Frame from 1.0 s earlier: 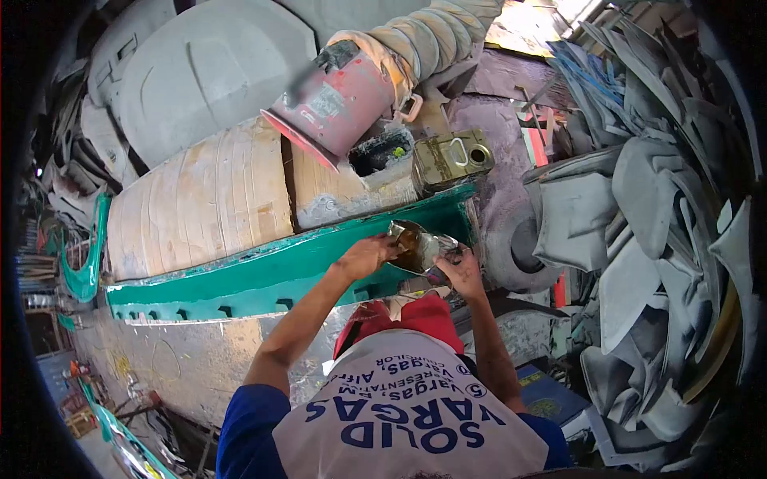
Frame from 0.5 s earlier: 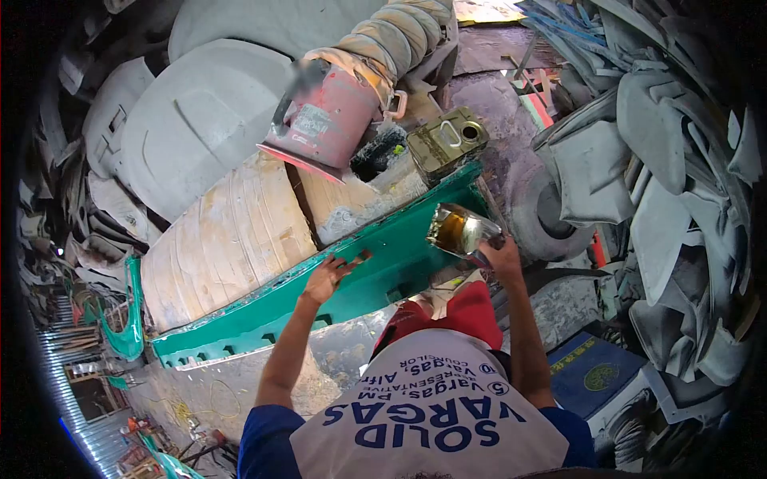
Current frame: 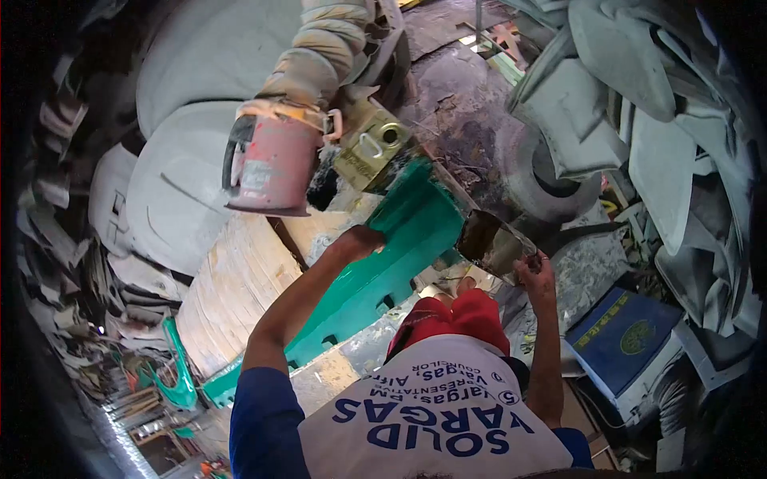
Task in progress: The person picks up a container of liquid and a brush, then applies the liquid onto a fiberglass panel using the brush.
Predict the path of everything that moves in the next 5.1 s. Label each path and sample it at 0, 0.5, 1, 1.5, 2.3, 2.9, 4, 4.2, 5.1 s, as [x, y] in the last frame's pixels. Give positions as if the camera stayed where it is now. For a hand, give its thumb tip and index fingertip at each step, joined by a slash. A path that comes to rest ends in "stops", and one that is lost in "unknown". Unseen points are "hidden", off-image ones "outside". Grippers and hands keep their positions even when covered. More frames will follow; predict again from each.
cut-open metal can of resin: [496, 247] [513, 258] [451, 285] [466, 304] [503, 234] [479, 233] [427, 255] [418, 267] [383, 295]
small paintbrush: [378, 248] [407, 216] [314, 296] [366, 253] [376, 238] [377, 257] [305, 314] [276, 338] [323, 318]
left hand: [381, 250]/[380, 250] [400, 232]/[407, 220] [308, 309]/[317, 300] [368, 248]/[366, 246] [365, 261]/[373, 246] [362, 265]/[367, 262] [297, 322]/[301, 318] [278, 335]/[274, 331] [334, 322]/[332, 317]
right hand: [517, 262]/[526, 251] [533, 274]/[541, 261] [472, 307]/[485, 296] [483, 323]/[491, 318] [530, 249]/[537, 235] [509, 238]/[510, 225] [459, 258]/[464, 241] [449, 276]/[456, 258] [405, 307]/[418, 290]

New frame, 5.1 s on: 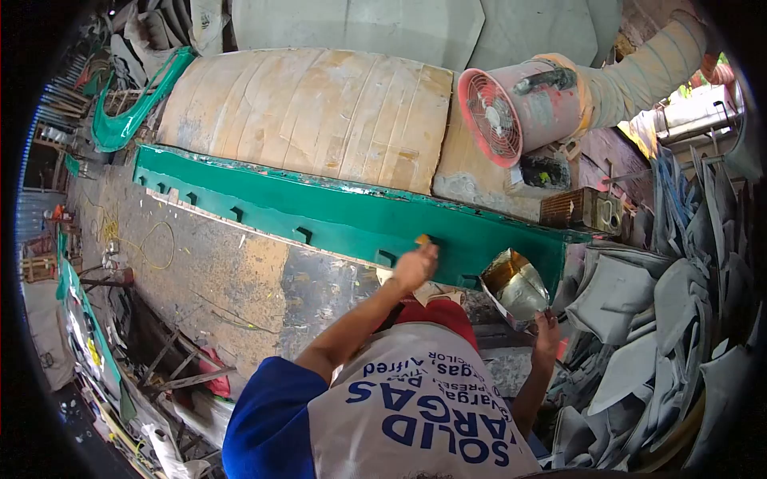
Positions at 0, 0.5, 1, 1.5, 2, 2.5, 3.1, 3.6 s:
cut-open metal can of resin: [515, 287] [507, 288] [504, 284] [458, 265] [365, 233] [360, 233] [352, 240] [342, 235]
small paintbrush: [423, 242] [308, 214] [394, 237] [244, 206] [259, 196] [294, 202] [233, 180] [267, 197]
left hand: [433, 257]/[432, 250] [313, 218]/[315, 215] [391, 239]/[399, 237] [245, 209]/[246, 201] [250, 198]/[257, 197] [291, 207]/[298, 202] [242, 191]/[241, 184] [259, 194]/[266, 191]
right hand: [542, 315]/[541, 309] [533, 314]/[531, 309] [534, 306]/[535, 291] [488, 287]/[493, 274] [392, 249]/[402, 245] [382, 252]/[398, 246] [376, 258]/[393, 256] [365, 246]/[378, 237]

